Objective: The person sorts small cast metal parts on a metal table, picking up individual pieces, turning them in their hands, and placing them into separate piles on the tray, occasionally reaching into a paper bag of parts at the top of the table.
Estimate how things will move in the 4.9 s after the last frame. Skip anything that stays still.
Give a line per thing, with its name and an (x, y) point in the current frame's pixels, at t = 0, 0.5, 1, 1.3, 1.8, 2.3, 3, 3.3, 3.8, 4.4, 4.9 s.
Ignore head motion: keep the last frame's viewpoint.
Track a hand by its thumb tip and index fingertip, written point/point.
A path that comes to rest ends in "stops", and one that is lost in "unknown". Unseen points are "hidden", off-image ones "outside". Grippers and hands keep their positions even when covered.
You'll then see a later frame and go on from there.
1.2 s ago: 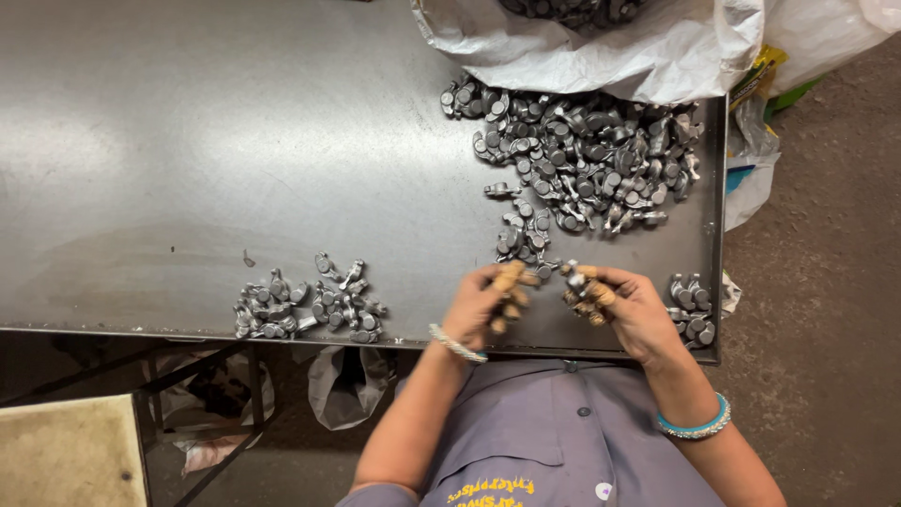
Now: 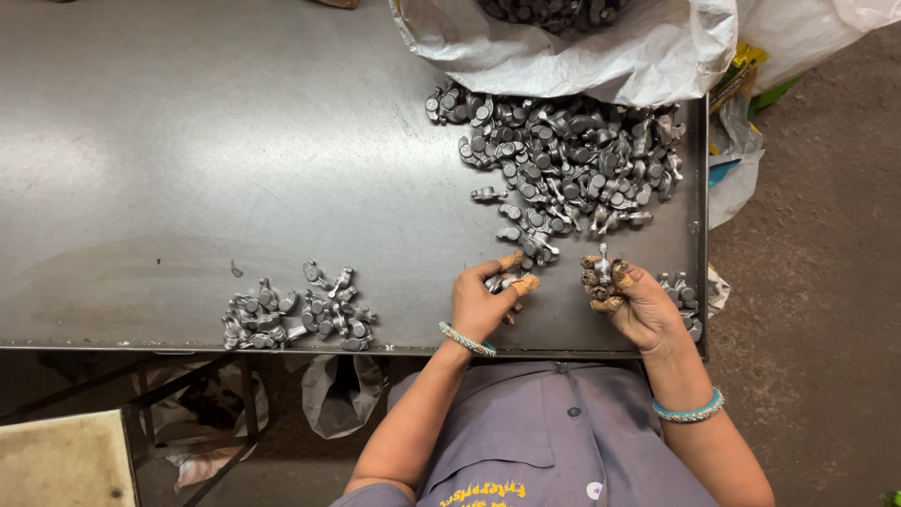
handful of cast metal parts: (503, 289) (498, 299) (498, 303) (525, 309) (533, 317) (486, 300) (511, 301) (515, 306) (531, 125) hidden hidden
small cast metal rocker arm: (602, 268) (520, 270) (530, 283) hidden hidden hidden hidden hidden hidden hidden hidden
small cast metal rocker arm: hidden (537, 248) (578, 283) (587, 285) (577, 287) (532, 280) hidden hidden hidden hidden hidden
small cast metal rocker arm: hidden hidden hidden hidden hidden (550, 260) (599, 271) (566, 290) hidden hidden hidden
small cast metal rocker arm: hidden hidden hidden hidden hidden hidden (545, 249) (545, 249) (530, 272) (543, 297) (567, 272)
cluster of cast metal parts: (453, 104) (453, 104) (453, 104) (453, 104) (453, 104) (453, 104) (453, 104) (453, 104) (453, 104) (476, 111) (481, 179)
left hand: (528, 282)/(520, 262) (500, 268)/(515, 266) (511, 285)/(518, 270) (545, 293)/(549, 286) (548, 288)/(559, 292) (508, 287)/(517, 275) (537, 292)/(547, 275) (536, 293)/(547, 280) (495, 84)/(539, 79) (511, 116)/(466, 74) (514, 190)/(473, 141)
right hand: (615, 268)/(587, 261) (537, 263)/(535, 238) (585, 289)/(577, 270) (602, 289)/(607, 263) (589, 300)/(583, 273) (557, 279)/(559, 251) (614, 270)/(594, 261) (580, 286)/(566, 278) (544, 293)/(535, 278) (551, 300)/(545, 289) (584, 266)/(592, 251)

